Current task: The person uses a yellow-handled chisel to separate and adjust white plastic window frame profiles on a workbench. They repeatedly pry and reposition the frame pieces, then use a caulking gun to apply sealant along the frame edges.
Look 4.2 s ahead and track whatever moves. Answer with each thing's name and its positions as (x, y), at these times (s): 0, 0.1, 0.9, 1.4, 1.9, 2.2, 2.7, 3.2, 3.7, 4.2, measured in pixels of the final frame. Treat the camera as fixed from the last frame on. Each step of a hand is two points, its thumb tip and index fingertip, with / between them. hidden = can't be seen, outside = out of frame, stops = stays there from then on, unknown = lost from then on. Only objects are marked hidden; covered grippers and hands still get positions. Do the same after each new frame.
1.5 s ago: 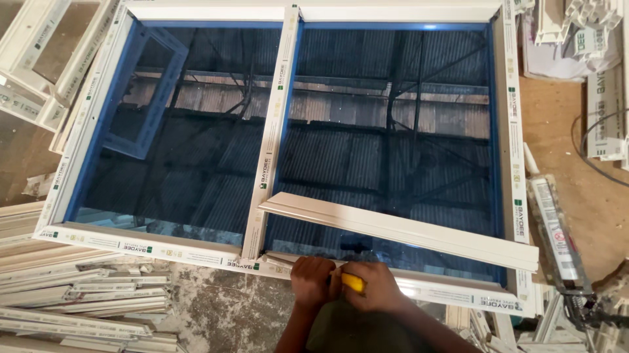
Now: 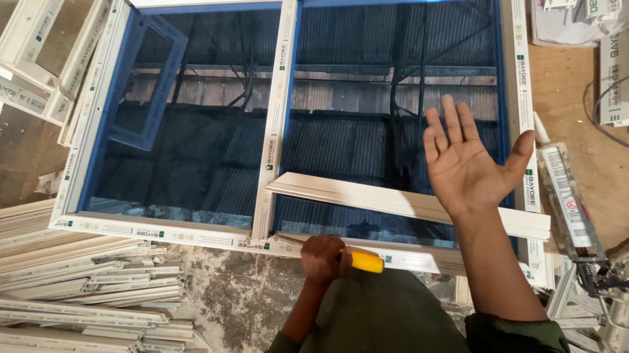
yellow-handled chisel: (354, 258) (353, 258) (358, 259) (359, 260) (360, 261) (362, 257) (371, 261) (379, 256) (373, 261) (374, 261)
left hand: (346, 247)/(340, 248) (346, 247)/(339, 249) (351, 247)/(342, 252) (352, 247)/(343, 252) (355, 249)/(345, 253) (355, 245)/(345, 246) (356, 246)/(346, 246) (372, 256)/(357, 248) (364, 253)/(354, 249) (365, 259)/(364, 243)
right hand: (533, 133)/(458, 100) (525, 134)/(454, 102) (366, 262)/(364, 252) (361, 271)/(361, 253) (361, 272)/(363, 254) (360, 267)/(362, 248) (373, 261)/(378, 249) (376, 257)/(397, 250) (389, 267)/(403, 254) (392, 269)/(407, 255)

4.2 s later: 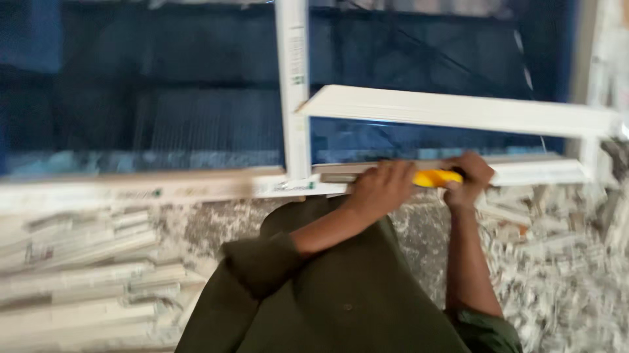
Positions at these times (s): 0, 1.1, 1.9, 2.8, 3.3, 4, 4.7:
yellow-handled chisel: (418, 177) (390, 187) (532, 174) (610, 190) (601, 227) (624, 201) outside
caulking gun with sealant cartridge: (619, 101) (619, 101) (619, 101) (619, 101) (619, 101) (611, 114) (628, 110)
left hand: (407, 177)/(407, 160) (380, 198)/(382, 178) (612, 220)/(628, 201) outside/(628, 214) (611, 92)/(605, 47) (600, 80)/(610, 16) (617, 95)/(608, 46)
right hand: (447, 182)/(447, 164) (400, 200)/(413, 184) (546, 192)/(542, 176) (604, 212)/(596, 201) (588, 244)/(580, 242) (621, 219)/(611, 211) outside

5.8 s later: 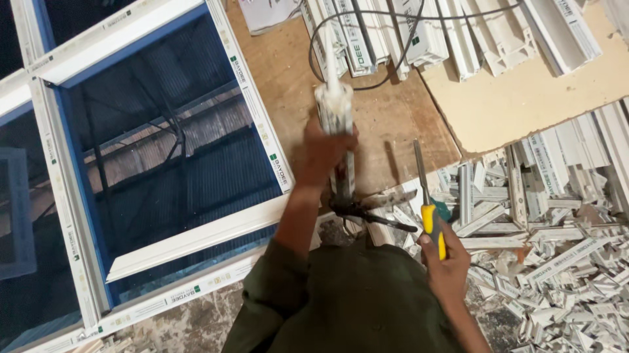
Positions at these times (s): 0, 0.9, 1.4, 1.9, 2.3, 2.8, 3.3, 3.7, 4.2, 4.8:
yellow-handled chisel: (428, 208) (384, 217) (406, 223) (394, 217) (386, 236) (382, 225) (381, 225) (380, 226) (380, 216) (377, 218)
caulking gun with sealant cartridge: (340, 142) (320, 119) (358, 178) (357, 198) (357, 203) (361, 196) (360, 195) (363, 196) (363, 194) (361, 191)
left hand: (352, 137)/(346, 122) (352, 121)/(324, 105) (382, 187)/(378, 176) (341, 193)/(375, 205) (341, 194)/(374, 211) (347, 195)/(373, 207) (345, 191)/(374, 194) (348, 190)/(373, 196) (349, 193)/(375, 204) (345, 188)/(372, 191)
right hand: (424, 236)/(434, 216) (387, 248)/(404, 220) (411, 259)/(428, 233) (401, 248)/(411, 224) (395, 267)/(396, 235) (393, 262)/(389, 230) (386, 249)/(384, 220) (386, 247)/(382, 217) (392, 250)/(390, 221) (386, 246)/(385, 218)

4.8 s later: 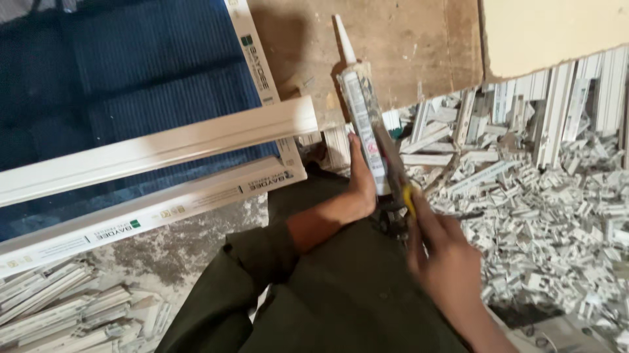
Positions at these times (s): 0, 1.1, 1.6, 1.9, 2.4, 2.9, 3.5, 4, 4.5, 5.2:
yellow-handled chisel: (406, 190) (414, 200) (404, 189) (409, 190) (402, 179) (380, 159) (398, 209) (393, 188) (387, 198) (383, 192)
caulking gun with sealant cartridge: (370, 142) (372, 145) (365, 132) (367, 135) (369, 128) (363, 123) (364, 136) (360, 128) (355, 124) (355, 122)
left hand: (348, 134)/(378, 142) (348, 139)/(380, 153) (348, 136)/(384, 157) (350, 134)/(383, 157) (338, 136)/(388, 150) (335, 130)/(389, 133) (330, 136)/(388, 158) (334, 135)/(378, 144) (323, 126)/(376, 154) (320, 126)/(373, 137)
right hand: (413, 224)/(418, 193) (423, 237)/(422, 203) (414, 230)/(413, 196) (420, 227)/(419, 196) (405, 212)/(406, 179) (387, 190)/(390, 158) (406, 239)/(409, 212) (398, 225)/(401, 196) (395, 228)/(395, 201) (384, 216)/(389, 189)

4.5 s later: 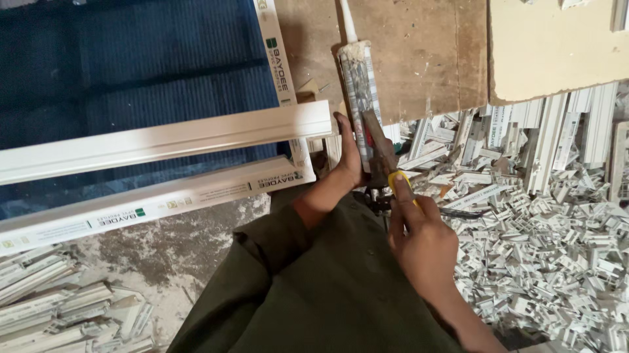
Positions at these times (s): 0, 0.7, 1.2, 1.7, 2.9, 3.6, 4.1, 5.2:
yellow-handled chisel: (395, 176) (392, 169) (385, 167) (392, 183) (400, 167) (397, 140) (400, 132) (402, 110)
left hand: (334, 117)/(382, 145) (330, 117)/(380, 132) (329, 116)/(377, 134) (324, 121)/(372, 142) (335, 118)/(333, 120) (337, 113)/(331, 130) (336, 114)/(379, 120) (326, 116)/(373, 123)
right hand: (401, 206)/(403, 178) (391, 194)/(397, 166) (385, 193)/(387, 164) (394, 207)/(401, 178) (398, 195)/(403, 167) (396, 172)/(404, 147) (400, 160)/(404, 131) (405, 133)/(411, 110)

